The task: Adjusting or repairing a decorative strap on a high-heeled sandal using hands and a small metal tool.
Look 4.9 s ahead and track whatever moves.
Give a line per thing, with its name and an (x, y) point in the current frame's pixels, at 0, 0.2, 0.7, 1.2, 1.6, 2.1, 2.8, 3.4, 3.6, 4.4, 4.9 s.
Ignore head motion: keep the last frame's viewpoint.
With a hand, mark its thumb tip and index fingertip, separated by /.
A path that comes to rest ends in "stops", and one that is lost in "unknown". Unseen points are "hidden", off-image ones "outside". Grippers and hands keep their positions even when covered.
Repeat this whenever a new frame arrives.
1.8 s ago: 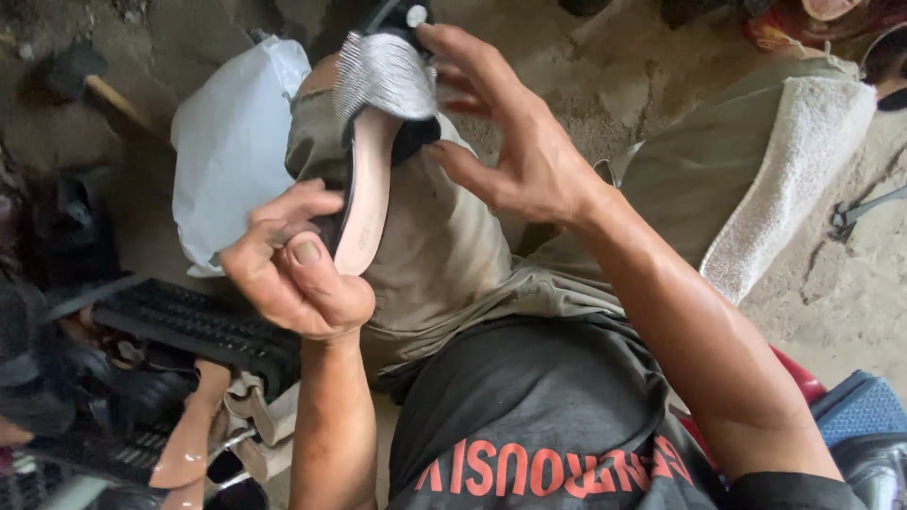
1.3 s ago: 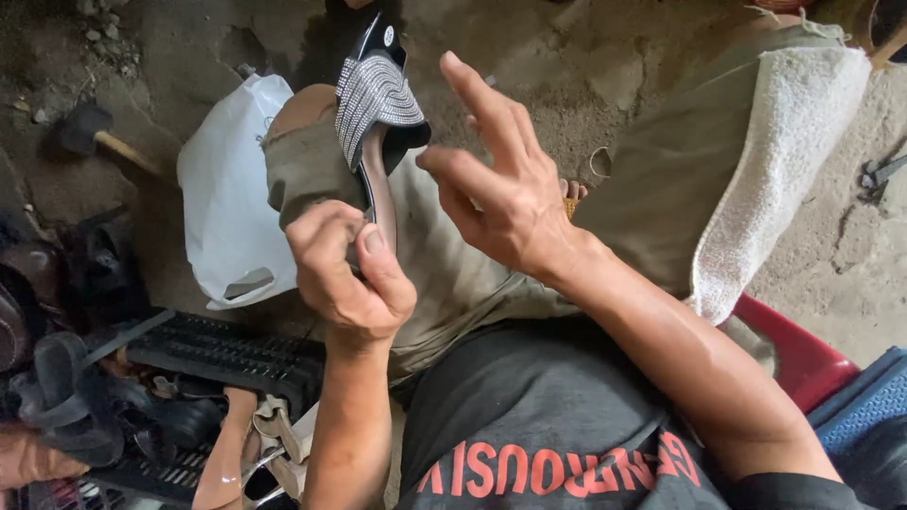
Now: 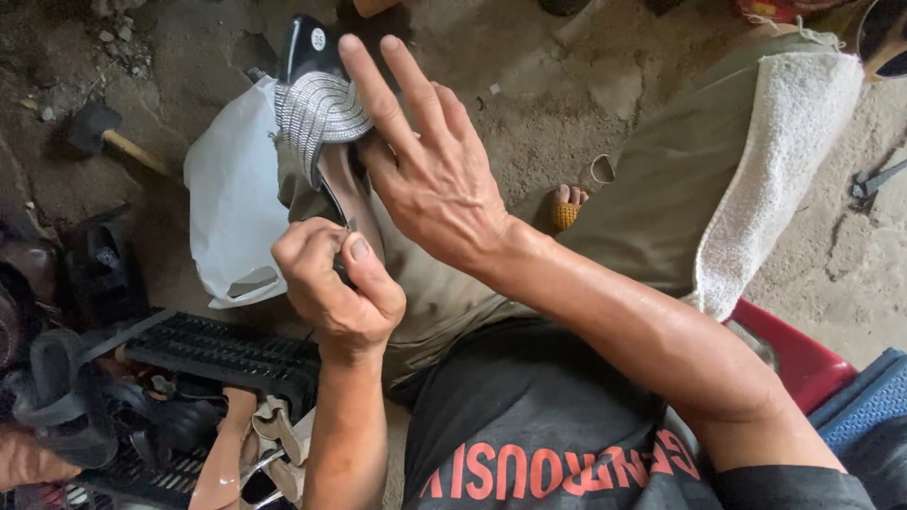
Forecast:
black heeled sandal with rhinestone strap: (329, 142) (351, 141) (353, 138) (351, 135) (346, 132) (336, 142) (344, 110) (362, 133) (358, 135) (341, 117) (346, 109)
razor blade: (350, 228) (352, 225) (358, 216) (364, 207) (354, 205) (354, 188) (377, 182) (394, 177) (391, 177) hidden hidden
left hand: (349, 245)/(339, 238) (364, 240)/(353, 228) (376, 230)/(365, 218) (363, 231)/(354, 219) (358, 223)/(349, 220) (352, 197)/(340, 206) (369, 151)/(364, 162) (385, 194)/(384, 199) (393, 193)/(382, 193) (359, 152)/(354, 169) (361, 137)/(336, 143)
right hand: (369, 136)/(386, 149) (391, 141)/(407, 163) (395, 132)/(392, 130) (392, 162)/(402, 162) (406, 162)/(412, 147) (390, 146)/(408, 154) (404, 153)/(428, 161) (433, 175)/(400, 161) (410, 178)/(401, 174) (393, 146)/(413, 156) (397, 153)/(433, 165)

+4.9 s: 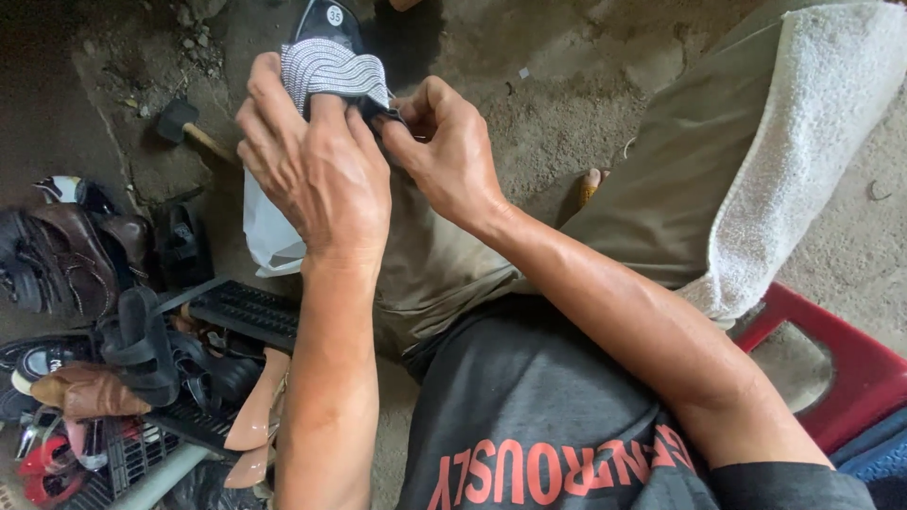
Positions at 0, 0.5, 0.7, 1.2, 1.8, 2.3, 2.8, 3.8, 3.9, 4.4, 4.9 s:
black heeled sandal with rhinestone strap: (335, 79) (330, 88) (332, 91) (337, 91) (342, 93) (326, 107) (325, 110) (336, 107) (340, 108) (337, 99) (334, 96)
razor blade: hidden hidden hidden hidden hidden hidden (361, 149) hidden hidden (343, 125) hidden
black strap lining scrap: (377, 112) (377, 123) (380, 127) (385, 127) (389, 131) (361, 138) (360, 134) (368, 133) (370, 135) (370, 129) (369, 138)
left hand: (352, 107)/(329, 112) (349, 119)/(337, 120) (349, 123)/(341, 129) (359, 128)/(346, 136) (364, 125)/(350, 115) (349, 173)/(345, 187) (358, 157)/(352, 170) (349, 163)/(345, 169) (349, 163)/(346, 166) (345, 142)/(347, 152) (347, 134)/(340, 142)
right hand: (385, 121)/(417, 132) (387, 130)/(412, 136) (396, 136)/(418, 140) (401, 142)/(421, 143) (398, 139)/(421, 140) (389, 146)/(369, 144) (379, 155)/(369, 150) (401, 133)/(376, 96) (404, 140)/(388, 121) (401, 137)/(380, 119) (391, 147)/(379, 134)

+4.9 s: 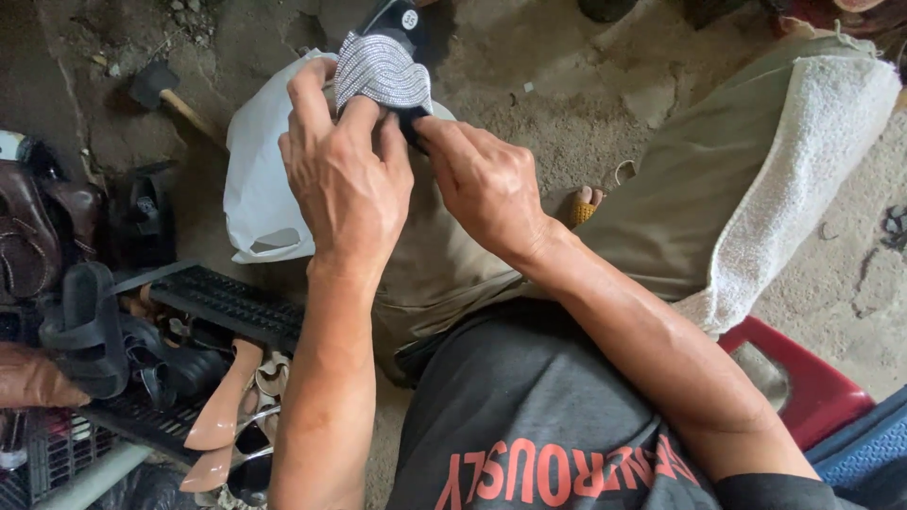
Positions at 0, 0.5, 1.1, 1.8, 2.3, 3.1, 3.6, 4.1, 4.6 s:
black heeled sandal with rhinestone strap: (383, 81) (399, 94) (406, 92) (408, 89) (402, 91) (403, 84) stops
black strap lining scrap: (411, 127) (431, 143) (437, 135) stops
left hand: (389, 121)/(381, 128) (411, 135)/(398, 143) (424, 131)/(405, 143) (421, 126)/(406, 141) (414, 122)/(410, 133) (416, 113)/(404, 130) (418, 121)/(404, 139) (408, 122)/(396, 128) (424, 127)/(403, 134)
right hand: (432, 139)/(422, 125) (461, 151)/(439, 147) (464, 150)/(443, 146) (467, 150)/(444, 141) (465, 142)/(442, 130) (462, 138)/(443, 136) (462, 139)/(445, 138) (461, 141)/(446, 132) (463, 133)/(442, 142)

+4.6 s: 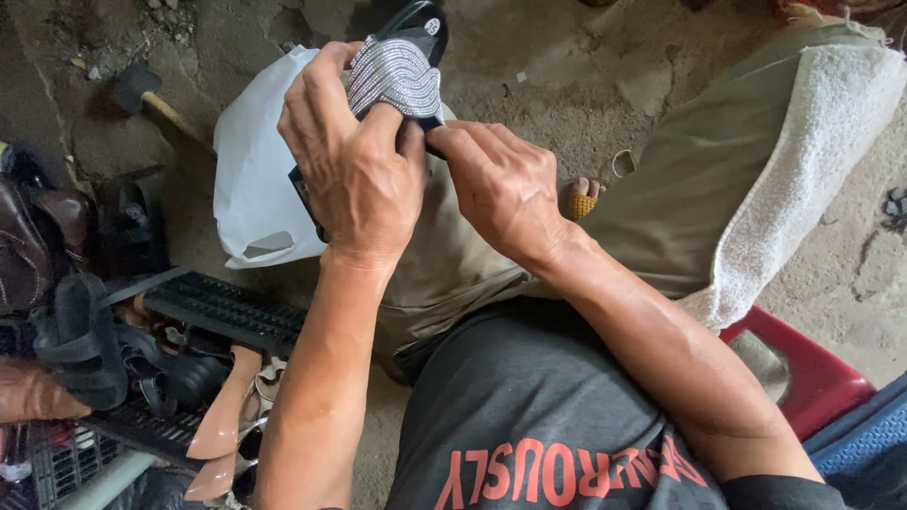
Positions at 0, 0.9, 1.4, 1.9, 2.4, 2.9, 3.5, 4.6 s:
black heeled sandal with rhinestone strap: (394, 82) (399, 85) (394, 99) (404, 99) (399, 114) (413, 114) (414, 106) (415, 103)
black strap lining scrap: (429, 130) (439, 143) (437, 144) (437, 142) (429, 152) (441, 159) (442, 154) (444, 148)
left hand: (415, 128)/(394, 137) (414, 136)/(393, 140) (409, 122)/(392, 148) (400, 131)/(398, 151) (398, 172)/(396, 175) (404, 149)/(401, 162) (403, 131)/(406, 154) (411, 129)/(407, 151)
right hand: (456, 134)/(435, 144) (464, 143)/(433, 37) (483, 137)/(412, 68) (465, 151)/(430, 46) (457, 165)/(431, 47) (468, 171)/(459, 68) (477, 170)/(463, 49) (468, 164)/(457, 38)

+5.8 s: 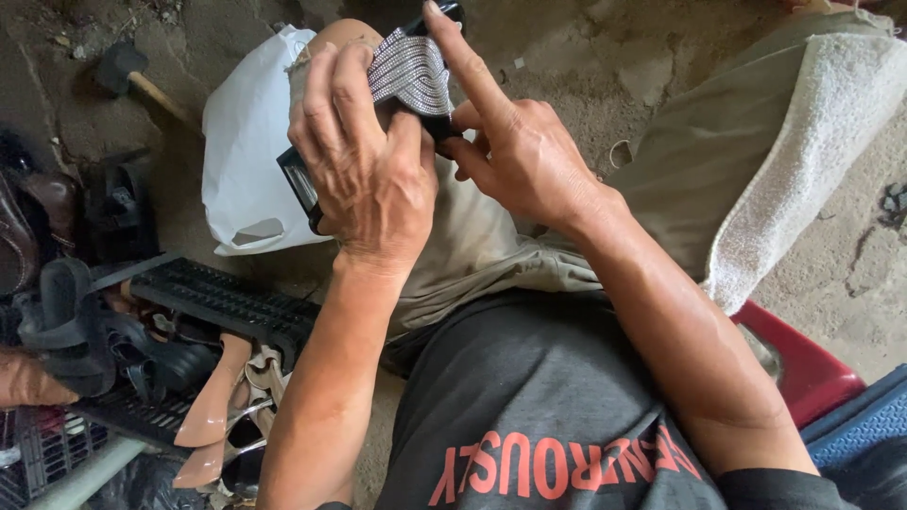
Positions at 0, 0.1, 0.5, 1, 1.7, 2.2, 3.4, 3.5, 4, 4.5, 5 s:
black heeled sandal with rhinestone strap: (408, 79) (408, 80) (403, 84) (405, 81) (410, 81) (407, 84) (409, 89) (411, 90) stops
black strap lining scrap: (441, 130) (439, 130) (435, 137) (433, 139) (441, 140) (434, 140) (435, 144) stops
left hand: (403, 102)/(402, 126) (405, 111)/(398, 132) (404, 115)/(399, 117) (413, 130)/(398, 120) (421, 115)/(412, 114) (415, 135)/(396, 131) (418, 138)/(396, 136) (416, 134)/(399, 143) (420, 140)/(401, 129) (409, 128)/(397, 138) (414, 134)/(399, 143)
right hand: (461, 152)/(446, 15) (459, 154)/(443, 14) (463, 153)/(441, 19) (463, 158)/(443, 21) (464, 159)/(444, 20) (471, 163)/(448, 25) (470, 162)/(450, 32) (470, 163)/(450, 30) (480, 166)/(457, 31) (441, 167)/(452, 43) (457, 167)/(452, 41)

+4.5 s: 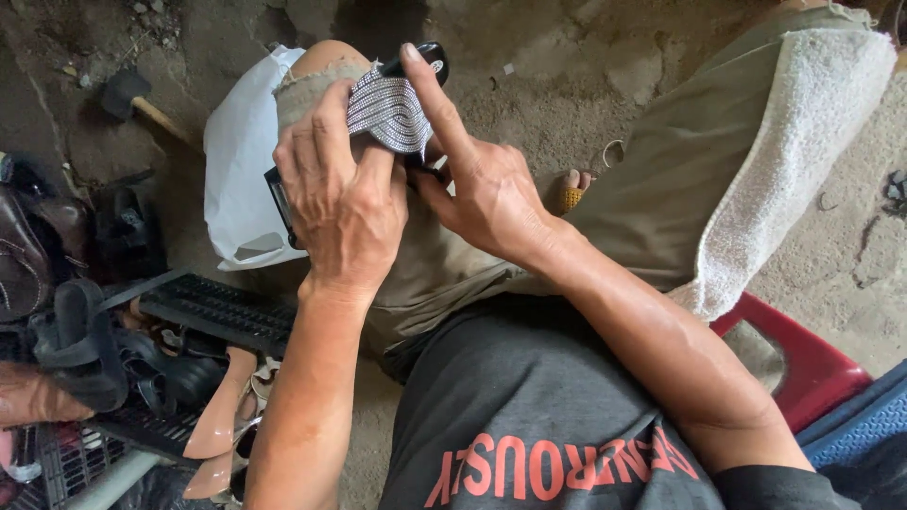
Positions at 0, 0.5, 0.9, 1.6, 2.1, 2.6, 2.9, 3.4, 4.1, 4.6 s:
black heeled sandal with rhinestone strap: (387, 115) (388, 113) (388, 115) (390, 116) (354, 149) (276, 170) (292, 152) (374, 245) (371, 237) (371, 328)
razor blade: hidden hidden hidden hidden (240, 104) (158, 1) outside (280, 135) (228, 150) (242, 232)
black strap lining scrap: (419, 166) (421, 162) (421, 166) (427, 165) (416, 152) (322, 171) (332, 167) (394, 248) (477, 204) (494, 198)
left hand: (390, 142)/(379, 153) (396, 147)/(382, 158) (395, 160)/(380, 163) (400, 169)/(381, 167) (240, 119)/(242, 100) (144, 10)/(158, 31) outside (281, 146)/(286, 161) (229, 158)/(242, 186) (242, 233)/(275, 300)
right hand: (425, 178)/(424, 60) (441, 177)/(425, 57) (444, 177)/(427, 59) (456, 178)/(422, 51) (405, 166)/(384, 78) (334, 175)/(337, 138) (357, 182)/(362, 170) (414, 254)/(395, 245) (498, 198)/(487, 192) (516, 188)/(519, 171)

